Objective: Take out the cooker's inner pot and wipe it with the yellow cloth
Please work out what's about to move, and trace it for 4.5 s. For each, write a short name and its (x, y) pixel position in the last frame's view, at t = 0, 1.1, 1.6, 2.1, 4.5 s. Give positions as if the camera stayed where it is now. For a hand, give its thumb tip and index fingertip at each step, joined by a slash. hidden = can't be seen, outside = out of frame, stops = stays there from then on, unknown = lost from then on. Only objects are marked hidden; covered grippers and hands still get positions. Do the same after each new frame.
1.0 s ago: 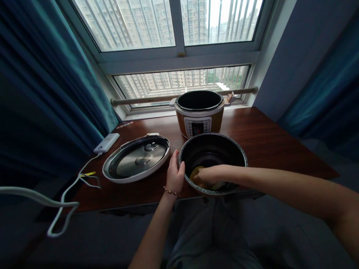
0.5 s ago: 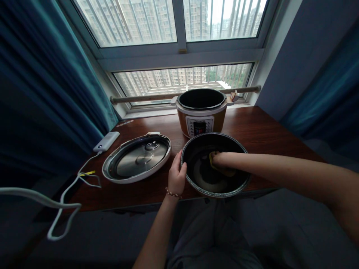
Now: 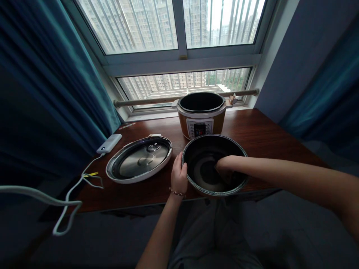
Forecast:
gold inner pot with black interior: (215, 164) (217, 164) (210, 161) (225, 164) hidden
yellow and grey cloth: hidden (284, 177) (251, 185) (257, 170) (240, 146)
left hand: (185, 163)/(183, 152) (227, 175)/(228, 169) (240, 178)/(234, 183) (209, 174)/(212, 172) unknown
right hand: (213, 176)/(215, 173) (284, 173)/(281, 167) (256, 177)/(249, 176) (250, 177)/(243, 168) (237, 149)/(231, 144)

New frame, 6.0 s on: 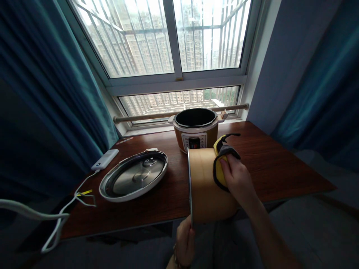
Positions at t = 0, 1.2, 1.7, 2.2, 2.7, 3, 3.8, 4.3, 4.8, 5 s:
gold inner pot with black interior: (211, 185) (215, 180) (214, 181) (207, 178) (206, 171) (209, 173) (208, 167) stops
yellow and grey cloth: (224, 159) (220, 175) (219, 168) (221, 151) (201, 154) (213, 147) (212, 162) (203, 141) (210, 189) (212, 193)
left hand: (191, 230)/(195, 216) (219, 189)/(223, 172) (218, 183)/(219, 165) (214, 151)/(216, 154) (207, 154)/(210, 148) (222, 161)/(225, 153) (218, 182)/(224, 171) (201, 150)/(204, 144) (221, 206)/(225, 198) (219, 205)/(225, 202)
right hand: (223, 161)/(219, 157) (219, 204)/(246, 189) (232, 194)/(244, 179) (238, 178)/(239, 162) (215, 184)/(215, 169) (226, 178)/(217, 171) (232, 189)/(223, 183) (227, 189)/(219, 190) (228, 181)/(219, 184) (229, 182)/(220, 180)

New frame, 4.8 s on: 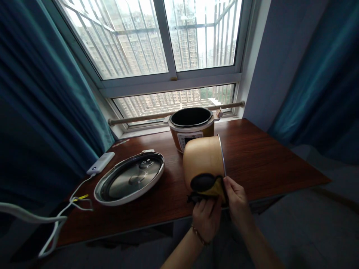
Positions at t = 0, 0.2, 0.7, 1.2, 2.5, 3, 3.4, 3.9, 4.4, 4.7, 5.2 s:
yellow and grey cloth: (206, 188) (208, 193) (199, 158) (205, 161) (203, 167) (221, 197) (219, 202) (183, 169) (201, 188) (202, 190) (213, 199)
left hand: (217, 205)/(221, 197) (215, 204)/(222, 200) (199, 153)/(199, 146) (210, 163)/(211, 157) (207, 170)/(207, 161) (227, 206)/(230, 200) (215, 204)/(225, 199) (181, 160)/(180, 153) (197, 192)/(200, 192) (198, 194)/(202, 192) (214, 206)/(219, 205)
right hand: (223, 180)/(215, 183) (225, 181)/(216, 179) (228, 196)/(223, 188) (224, 185)/(216, 182) (223, 162)/(216, 167) (226, 154)/(220, 157) (225, 154)/(219, 156) (224, 156)/(217, 158) (229, 169)/(220, 163) (232, 194)/(224, 190) (225, 184)/(220, 186)

